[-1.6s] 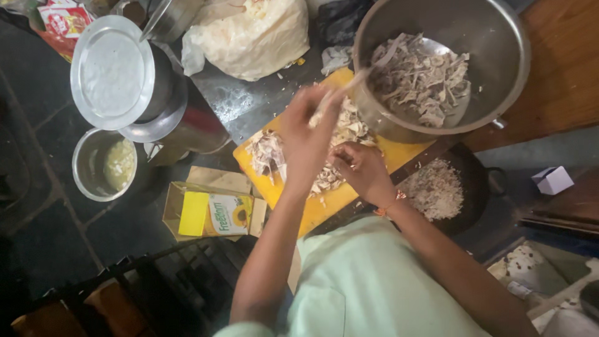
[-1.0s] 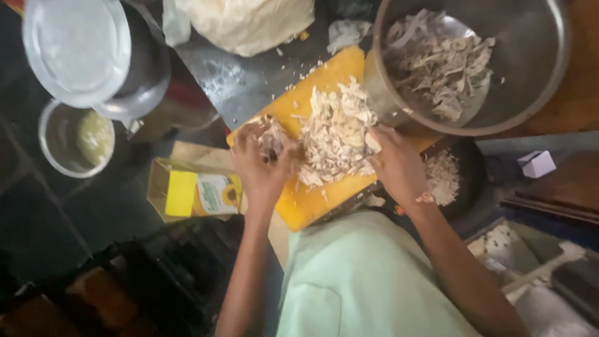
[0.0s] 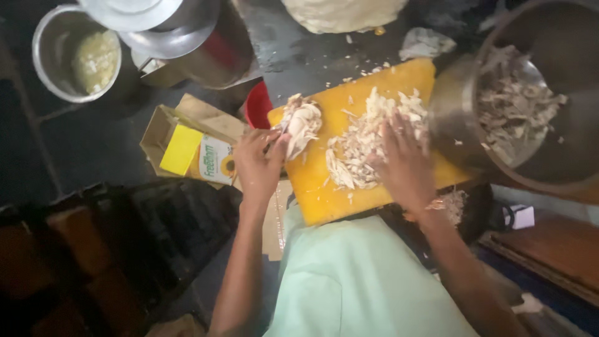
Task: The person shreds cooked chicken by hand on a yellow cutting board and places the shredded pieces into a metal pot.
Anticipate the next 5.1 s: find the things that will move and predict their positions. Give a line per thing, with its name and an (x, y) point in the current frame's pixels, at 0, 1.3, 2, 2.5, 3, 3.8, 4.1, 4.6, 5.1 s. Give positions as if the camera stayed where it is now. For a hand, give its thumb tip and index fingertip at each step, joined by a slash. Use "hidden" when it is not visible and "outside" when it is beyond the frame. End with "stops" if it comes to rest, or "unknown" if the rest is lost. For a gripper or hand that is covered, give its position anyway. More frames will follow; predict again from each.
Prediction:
small chicken scrap: hidden hidden hidden hidden hidden (384, 143) (368, 170) (362, 178) (345, 181)
left hand: (286, 140)/(279, 136) (300, 141)/(295, 140) (280, 150)/(275, 143) (310, 149)/(300, 137) (305, 119)/(295, 114) (323, 133)/(312, 127) (356, 176)/(357, 166) (355, 195)/(350, 191) (336, 189)/(332, 186)
right hand: (374, 155)/(388, 120) (316, 128)/(312, 107) (363, 159)/(357, 139) (336, 131)/(336, 118) (325, 116)/(331, 115) (383, 126)/(379, 144) (370, 164)/(367, 171) (362, 171)/(362, 171) (360, 177)/(358, 163)

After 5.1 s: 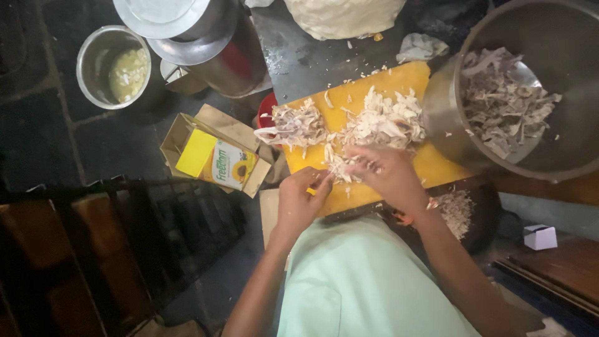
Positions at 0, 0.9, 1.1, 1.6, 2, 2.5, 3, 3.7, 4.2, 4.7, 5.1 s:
cooked chicken piece on the bone: (296, 125) (296, 125) (296, 125) (296, 125) (296, 125) (296, 125) (297, 109) (298, 122) (277, 118) (297, 95) (305, 105)
small chicken scrap: (339, 170) (364, 147) (346, 140) hidden hidden hidden hidden hidden hidden hidden hidden
left hand: (331, 178)/(327, 176) (353, 157)/(356, 143) (336, 145)/(342, 137) (549, 90)/(564, 72) (346, 62)/(342, 40) (256, 135)/(253, 127) (292, 128)/(283, 117) (275, 107)/(271, 104) (266, 109)/(284, 100) (285, 100)/(276, 92) (291, 110)/(284, 101)
right hand: (353, 166)/(352, 153) (374, 146)/(374, 137) (378, 143)/(377, 135) (366, 153)/(364, 139) (371, 138)/(372, 126) (356, 119)/(359, 121) (369, 113)/(365, 112) (352, 136)/(349, 125) (290, 135)/(305, 93) (309, 134)/(316, 114) (307, 117)/(303, 116)

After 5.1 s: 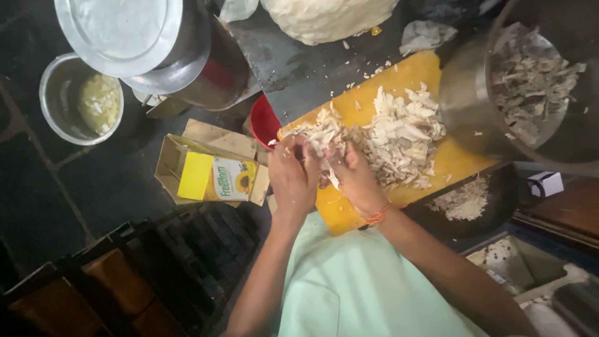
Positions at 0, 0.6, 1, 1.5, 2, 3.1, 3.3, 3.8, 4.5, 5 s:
cooked chicken piece on the bone: (324, 139) (323, 152) (311, 140) (341, 147) (329, 172) (295, 224) (307, 204) (298, 153) (323, 156) (321, 173)
left hand: (311, 149)/(301, 141) (295, 135)/(286, 127) (287, 131)/(277, 123) (319, 145)/(307, 147) (286, 149)/(269, 135) (280, 208)/(265, 200) (293, 189)/(276, 174) (289, 149)/(274, 137) (326, 176)/(310, 174) (312, 172)/(304, 165)
right hand: (328, 149)/(320, 144) (341, 170)/(335, 171) (383, 163)/(374, 154) (343, 165)/(336, 167) (374, 173)/(365, 164) (345, 164)/(347, 159) (352, 150)/(357, 146) (352, 176)/(351, 169) (358, 146)/(358, 141) (334, 166)/(333, 149)

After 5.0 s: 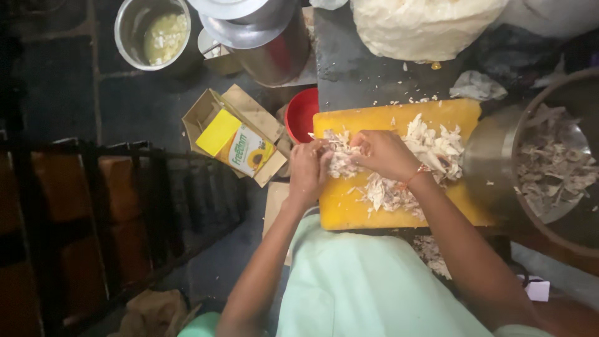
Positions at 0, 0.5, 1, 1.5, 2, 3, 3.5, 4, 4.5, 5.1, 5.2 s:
cooked chicken piece on the bone: (341, 154) (345, 154) (367, 152) (354, 142) (347, 143) (351, 131) (358, 139) (352, 126) (343, 137) (360, 146) (358, 145)
left hand: (332, 155)/(328, 145) (336, 144)/(329, 137) (352, 132)/(350, 127) (344, 123)/(339, 120) (334, 128)/(328, 121) (337, 127)/(334, 126) (336, 112)/(336, 130) (343, 124)/(338, 123) (330, 124)/(323, 120) (350, 130)/(344, 123) (349, 127)/(342, 120)
right hand: (352, 160)/(357, 146) (377, 162)/(380, 164) (364, 171)/(377, 133) (354, 155)/(358, 134) (354, 155)/(358, 139) (344, 167)/(372, 118) (370, 159)/(369, 124) (336, 168)/(362, 119) (335, 180)/(356, 133) (352, 162)/(359, 131) (352, 160)/(357, 135)

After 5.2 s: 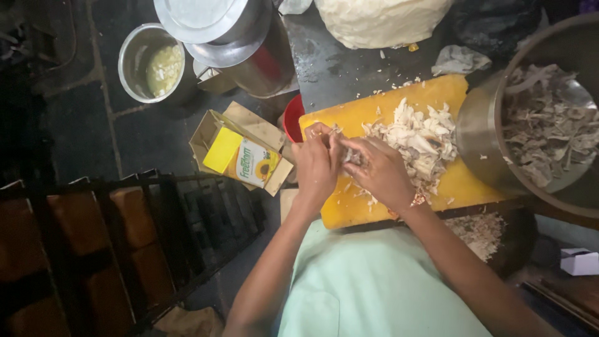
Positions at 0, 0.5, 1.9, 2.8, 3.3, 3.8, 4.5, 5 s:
cooked chicken piece on the bone: (349, 154) (343, 146) (327, 155) (339, 150) (336, 152) (335, 153) (346, 161) (342, 152)
left hand: (336, 137)/(328, 132) (330, 135)/(320, 132) (309, 140)/(301, 140) (334, 163)/(323, 157) (328, 159)/(320, 161) (326, 151)/(317, 150) (338, 147)/(333, 143) (323, 137)/(318, 135)
right hand: (346, 170)/(346, 143) (345, 160)/(347, 143) (336, 157)/(331, 137) (346, 179)/(355, 152) (350, 192)/(349, 178) (397, 182)/(410, 152) (343, 178)/(347, 150) (349, 165)/(354, 156)

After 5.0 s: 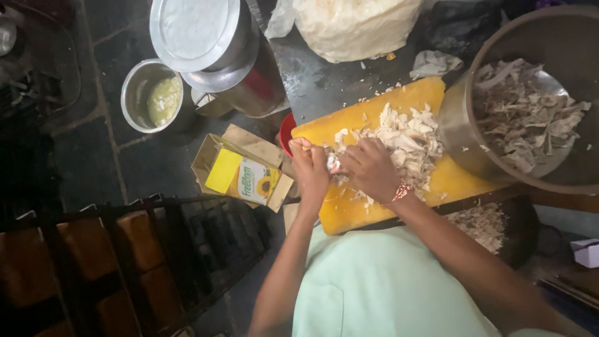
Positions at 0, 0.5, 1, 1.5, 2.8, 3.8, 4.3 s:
cooked chicken piece on the bone: (333, 161) (299, 160) (315, 188) (331, 180) (309, 151) (346, 162) (328, 156)
left hand: (315, 148)/(309, 147) (284, 140)/(287, 139) (297, 175)/(307, 175) (335, 187)/(325, 174) (300, 140)/(311, 140) (331, 160)/(329, 166) (314, 163)/(318, 161)
right hand: (341, 172)/(345, 163) (364, 168)/(359, 149) (382, 174)/(377, 169) (374, 164)/(370, 165) (345, 146)/(346, 138) (424, 168)/(421, 161) (431, 145)/(428, 139)

